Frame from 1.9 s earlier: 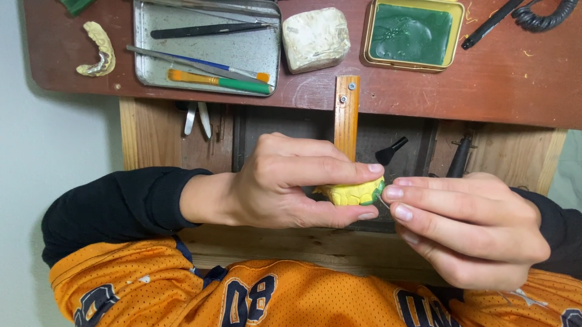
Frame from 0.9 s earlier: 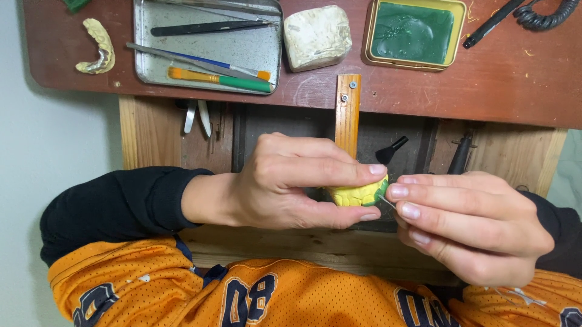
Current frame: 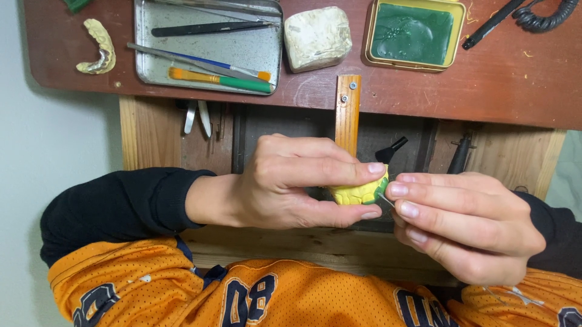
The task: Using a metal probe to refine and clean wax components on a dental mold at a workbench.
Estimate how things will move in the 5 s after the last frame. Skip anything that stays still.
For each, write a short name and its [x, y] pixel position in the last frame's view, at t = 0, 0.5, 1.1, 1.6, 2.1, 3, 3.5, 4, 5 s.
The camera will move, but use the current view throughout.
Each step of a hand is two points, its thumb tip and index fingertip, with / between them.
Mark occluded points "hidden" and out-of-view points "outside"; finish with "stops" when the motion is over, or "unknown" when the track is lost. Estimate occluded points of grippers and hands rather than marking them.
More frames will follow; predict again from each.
yellow dental mold with green wax: [361, 193] [377, 168] [374, 193] [376, 196] [374, 195] [374, 194] [374, 194] [376, 198] [377, 205]
metal dental probe: [388, 202] [476, 256] [398, 201] [398, 203] [489, 249] [494, 222] [494, 230] [488, 262] [399, 209]
left hand: [377, 214]/[377, 169] [364, 205]/[382, 127] [365, 239]/[380, 165] [366, 240]/[381, 168] [367, 238]/[381, 166] [367, 237]/[379, 163] [367, 238]/[379, 163] [364, 245]/[383, 170] [364, 249]/[388, 176]
right hand: [395, 223]/[416, 232] [409, 209]/[434, 223] [415, 225]/[427, 229] [411, 229]/[426, 231] [400, 211]/[437, 222] [419, 206]/[448, 203] [420, 211]/[452, 209] [438, 227]/[443, 225] [425, 233]/[432, 235]

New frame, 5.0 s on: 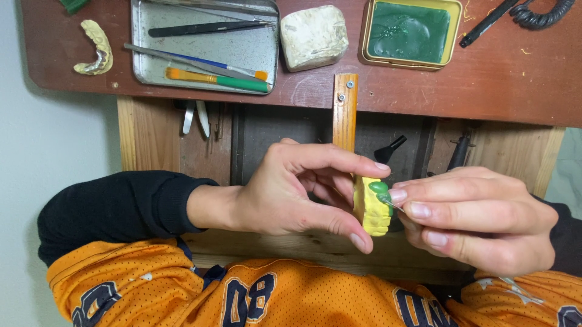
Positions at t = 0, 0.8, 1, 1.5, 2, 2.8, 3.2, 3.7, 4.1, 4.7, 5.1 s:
yellow dental mold with green wax: [374, 204] [375, 206] [375, 206] [375, 205] [376, 204] [376, 206] [376, 208] [376, 209] [376, 210] [372, 182] [364, 182]
metal dental probe: [397, 208] [397, 208] [398, 208] [396, 208] [397, 207] [396, 209] [396, 210] [396, 211] [397, 212] [486, 238] [485, 218]
left hand: [361, 248]/[384, 175] [361, 249]/[383, 176] [361, 249]/[384, 177] [363, 248]/[385, 177] [361, 248]/[385, 176] [360, 248]/[385, 177] [361, 251]/[385, 178] [360, 251]/[386, 178] [360, 252]/[385, 178] [367, 216]/[371, 156] [366, 208]/[368, 165]
right hand: [422, 232]/[429, 234] [433, 235]/[425, 210] [428, 232]/[425, 215] [418, 231]/[424, 227] [426, 228]/[430, 228] [419, 233]/[428, 236] [420, 231]/[428, 235] [416, 230]/[428, 238] [432, 237]/[424, 218] [417, 206]/[448, 214] [407, 201]/[442, 197]

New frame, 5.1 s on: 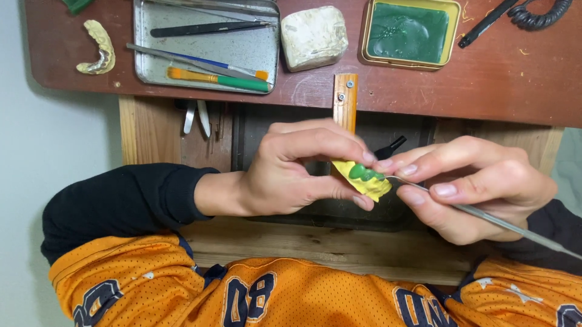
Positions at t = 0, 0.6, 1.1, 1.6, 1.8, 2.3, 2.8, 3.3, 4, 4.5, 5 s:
yellow dental mold with green wax: [365, 180] [371, 198] [370, 198] [371, 197] [371, 197] [371, 199] [372, 201] [372, 203] [372, 205] [366, 202] [362, 200]
metal dental probe: [484, 215] [486, 218] [487, 219] [487, 216] [488, 215] [488, 215] [487, 215] [486, 219] [489, 220] [491, 251] [484, 249]
left hand: [366, 206]/[368, 163] [369, 219]/[373, 176] [369, 220]/[372, 176] [367, 215]/[373, 177] [366, 216]/[373, 176] [368, 217]/[374, 180] [369, 221]/[373, 181] [369, 222]/[374, 184] [370, 223]/[374, 186] [368, 223]/[370, 183] [364, 224]/[366, 189]
right hand: [407, 199]/[441, 194] [407, 206]/[446, 203] [403, 210]/[442, 208] [404, 210]/[441, 205] [403, 210]/[439, 205] [406, 212]/[443, 207] [407, 213]/[442, 207] [408, 216]/[443, 210] [405, 219]/[440, 212] [408, 224]/[446, 230] [383, 216]/[432, 228]

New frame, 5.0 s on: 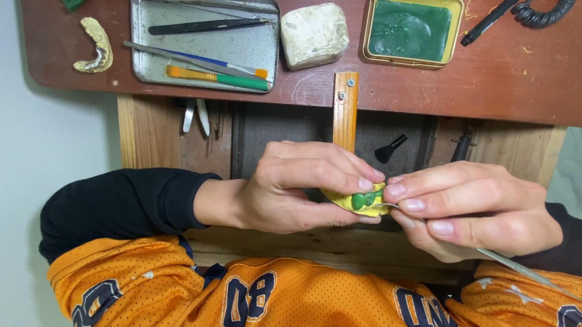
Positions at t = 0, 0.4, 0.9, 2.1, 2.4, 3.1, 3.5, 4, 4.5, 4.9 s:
yellow dental mold with green wax: [362, 201] [361, 200] [361, 200] [365, 200] [373, 198] [376, 201] stops
metal dental probe: [486, 252] [483, 254] [482, 255] [489, 243] [495, 224] [493, 220] [496, 212] [498, 206] stops
left hand: [363, 225]/[365, 190] [364, 224]/[366, 189] [364, 224]/[366, 189] [366, 220]/[368, 189] [370, 215]/[376, 178] [369, 219]/[377, 180] [369, 219]/[380, 182] [368, 222]/[384, 186] stops
right hand: [383, 217]/[433, 229] [380, 217]/[427, 231] [378, 218]/[425, 232] [393, 215]/[441, 224] [411, 213]/[451, 213] [412, 211]/[448, 209] [417, 215]/[450, 208] [422, 215]/[453, 207] stops

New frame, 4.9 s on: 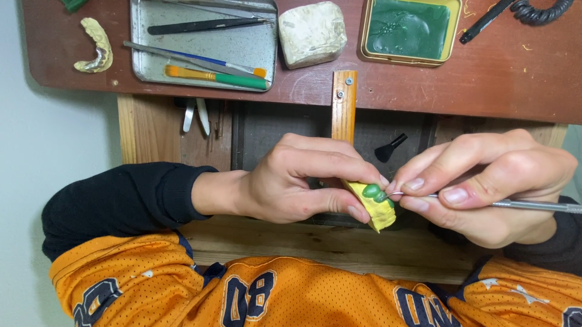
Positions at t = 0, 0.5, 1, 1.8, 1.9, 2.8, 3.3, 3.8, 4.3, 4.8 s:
metal dental probe: [495, 203] [495, 202] [497, 203] [498, 210] [498, 210] [496, 215] [497, 217] [498, 236] stops
right hand: [420, 212]/[448, 204] [418, 218]/[451, 207] [418, 217]/[454, 207] [419, 216]/[449, 208] [418, 217]/[451, 208] [415, 221]/[448, 211] [415, 224]/[448, 214] [409, 218]/[447, 223] [408, 218]/[445, 221] [412, 225]/[447, 222]

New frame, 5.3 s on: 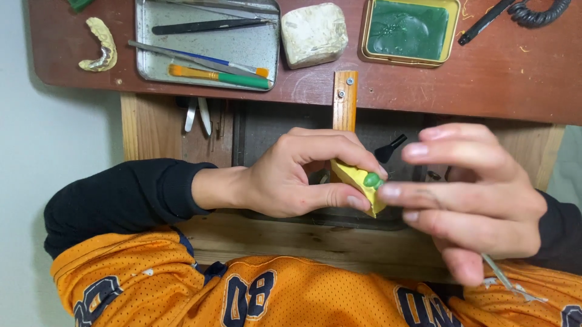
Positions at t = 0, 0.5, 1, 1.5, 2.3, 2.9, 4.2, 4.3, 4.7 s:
yellow dental mold with green wax: [363, 183] [357, 201] [372, 196] [375, 193] [369, 186] [374, 195] [376, 198] [375, 200] [372, 204]
metal dental probe: [479, 252] [463, 224] [489, 233] [490, 225] [485, 226] [490, 225] stops
left hand: [365, 207]/[380, 175] [355, 200]/[381, 122] [351, 228]/[380, 151] [364, 222]/[378, 179] [376, 204]/[383, 200] [368, 222]/[368, 180] [366, 226]/[367, 186] [365, 231]/[367, 186] [362, 240]/[366, 186]
right hand: [475, 285]/[411, 216] [387, 206]/[439, 210] [396, 207]/[475, 214] [396, 204]/[475, 210] [388, 203]/[466, 209] [395, 210]/[469, 210] [394, 210]/[476, 211] [393, 213]/[478, 210] [390, 219]/[477, 211]

